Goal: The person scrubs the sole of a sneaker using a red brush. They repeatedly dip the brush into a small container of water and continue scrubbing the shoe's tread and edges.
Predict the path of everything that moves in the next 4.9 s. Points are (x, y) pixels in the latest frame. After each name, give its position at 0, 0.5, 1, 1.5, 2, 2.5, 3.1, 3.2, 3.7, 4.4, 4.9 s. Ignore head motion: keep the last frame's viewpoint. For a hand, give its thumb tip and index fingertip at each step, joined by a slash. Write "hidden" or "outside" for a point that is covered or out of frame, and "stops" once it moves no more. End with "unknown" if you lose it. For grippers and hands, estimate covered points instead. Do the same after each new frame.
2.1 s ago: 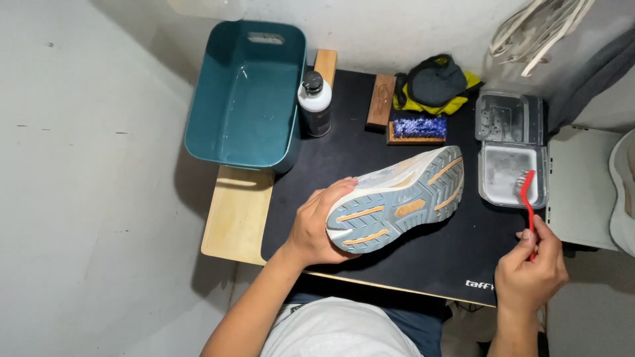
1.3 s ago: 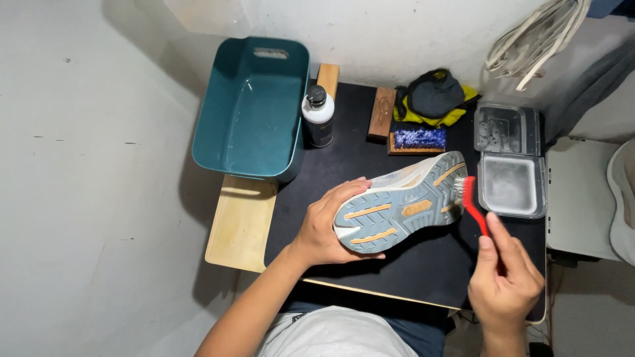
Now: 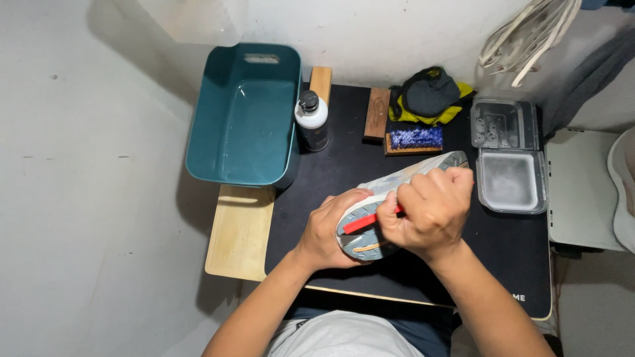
red scrub brush: (389, 213) (413, 194) (419, 185) (394, 203) (404, 195) (402, 196) (397, 200) (420, 188) (385, 207) (410, 196) (388, 194)
left hand: (381, 260)/(366, 198) (384, 258)/(366, 195) (385, 257)/(367, 195) (385, 256)/(370, 195) (386, 257)/(369, 194) (386, 255)/(368, 195) (385, 255)/(370, 196) (386, 258)/(369, 195) (383, 254)/(368, 196) (386, 251)/(368, 193) (384, 247)/(369, 195)
right hand: (391, 193)/(407, 214) (419, 173)/(433, 191) (425, 163)/(436, 181) (384, 194)/(396, 206) (396, 180)/(408, 195) (392, 182)/(406, 196) (388, 187)/(397, 201) (416, 171)/(427, 187) (373, 197)/(384, 207) (409, 176)/(426, 201) (377, 173)/(400, 199)

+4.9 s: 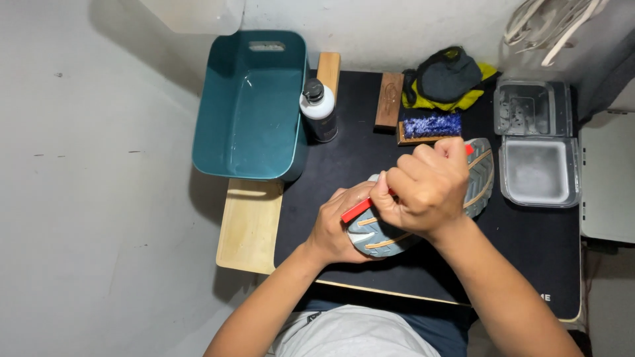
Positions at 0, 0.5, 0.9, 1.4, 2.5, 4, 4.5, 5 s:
white sneaker with gray and orange sole: (415, 192) (409, 188) (413, 187) (416, 190) (428, 196) stops
red scrub brush: (395, 190) (424, 196) (415, 201) (444, 197) (437, 239) (443, 246) (448, 247) (449, 243)
right hand: (384, 168)/(408, 195) (418, 176)/(433, 203) (408, 180)/(420, 206) (444, 177)/(453, 204) (462, 268)/(418, 219) (471, 274)/(424, 227) (481, 273)/(433, 228) (483, 276)/(434, 225)

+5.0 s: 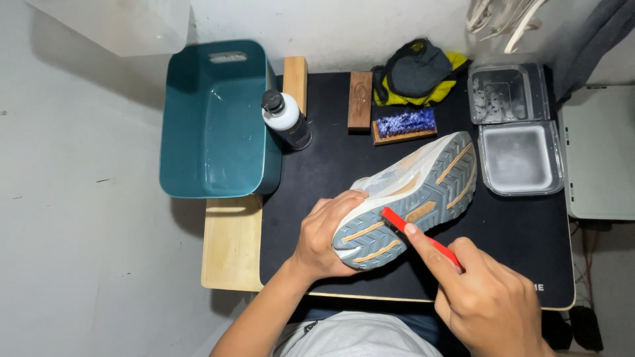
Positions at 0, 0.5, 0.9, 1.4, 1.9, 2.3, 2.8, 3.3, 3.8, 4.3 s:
red scrub brush: (431, 243) (417, 247) (431, 243) (415, 244) (411, 241) (410, 242) (411, 239) (418, 244) (431, 251) (435, 252)
right hand: (468, 274)/(413, 226) (448, 281)/(396, 233) (473, 275)/(414, 225) (449, 260)/(393, 229) (442, 266)/(389, 225) (443, 264)/(387, 226) (446, 267)/(390, 223) (452, 271)/(396, 228) (467, 281)/(406, 234) (465, 283)/(411, 235)

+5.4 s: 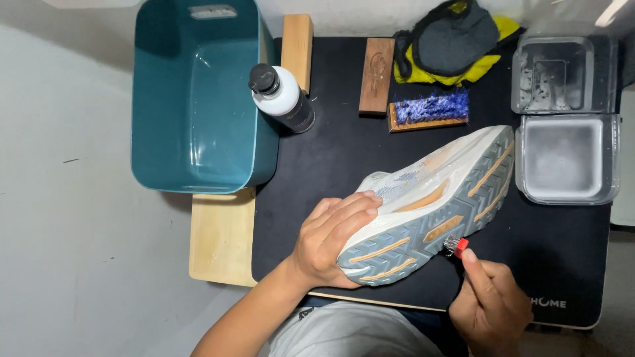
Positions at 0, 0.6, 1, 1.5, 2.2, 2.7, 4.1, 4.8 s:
white sneaker with gray and orange sole: (429, 205) (430, 203) (433, 216) (432, 226) (436, 220) (431, 225) stops
red scrub brush: (474, 268) (464, 269) (464, 271) (461, 274) (460, 280) (459, 286) (509, 268) (512, 319)
left hand: (383, 270)/(371, 212) (387, 268)/(368, 208) (395, 275)/(373, 213) (394, 287)/(371, 222) (396, 279)/(381, 226) (387, 284)/(377, 228) (394, 282)/(374, 224) (392, 283)/(372, 225)
right hand: (479, 262)/(466, 254) (472, 267)/(460, 253) (477, 264)/(462, 254) (470, 268)/(461, 255) (460, 266)/(453, 259) (495, 304)/(437, 260) (514, 268)/(509, 259) (423, 237)/(415, 217)

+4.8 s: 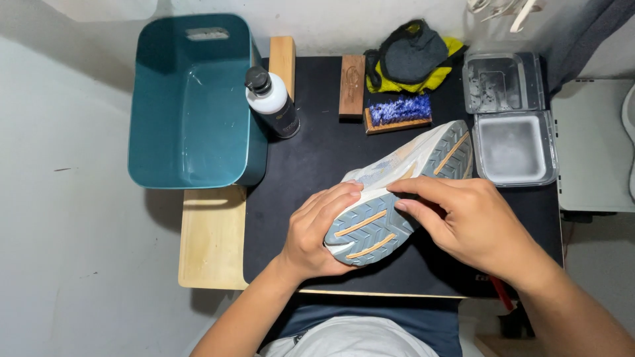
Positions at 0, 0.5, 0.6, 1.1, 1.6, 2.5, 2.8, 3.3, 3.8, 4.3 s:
white sneaker with gray and orange sole: (402, 190) (399, 190) (398, 189) (369, 222) (364, 213) (390, 197) (396, 195) stops
red scrub brush: (493, 278) (493, 278) (493, 278) (493, 278) (493, 278) (493, 278) (483, 247) (431, 251) (406, 254) (401, 248)
left hand: (376, 250)/(355, 196) (376, 251)/(355, 197) (376, 251)/(355, 197) (367, 249)/(352, 203) (364, 254)/(344, 207) (368, 254)/(349, 200) stops
right hand: (400, 206)/(391, 189) (394, 204)/(386, 192) (396, 201)/(391, 195) (306, 174)/(300, 171) (222, 110)/(224, 126) (482, 230)/(486, 248) (490, 251)/(489, 248) (448, 252)/(427, 231) (449, 278)/(389, 231) (435, 268)/(382, 228)

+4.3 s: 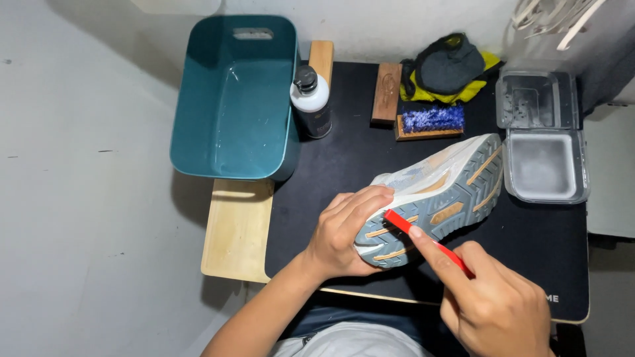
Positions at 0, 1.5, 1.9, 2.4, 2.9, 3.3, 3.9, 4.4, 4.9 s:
white sneaker with gray and orange sole: (433, 199) (434, 200) (436, 201) (438, 200) (437, 192) (436, 188) (434, 199) (424, 214) (420, 215)
red scrub brush: (439, 248) (453, 262) (458, 262) (462, 261) (505, 251) (501, 254) (496, 246) (436, 268) (428, 277)
left hand: (403, 254)/(388, 200) (402, 252)/(388, 201) (403, 253)/(390, 202) (406, 253)/(391, 203) (408, 256)/(385, 191) (408, 247)/(385, 190) (410, 259)/(389, 195) (400, 264)/(387, 208) (394, 266)/(382, 212)
right hand: (466, 274)/(417, 229) (482, 291)/(432, 239) (490, 297)/(435, 240) (498, 287)/(439, 244) (501, 246)/(501, 234) (494, 247)/(496, 239) (513, 239)/(491, 229) (465, 278)/(423, 251) (454, 303)/(407, 246)

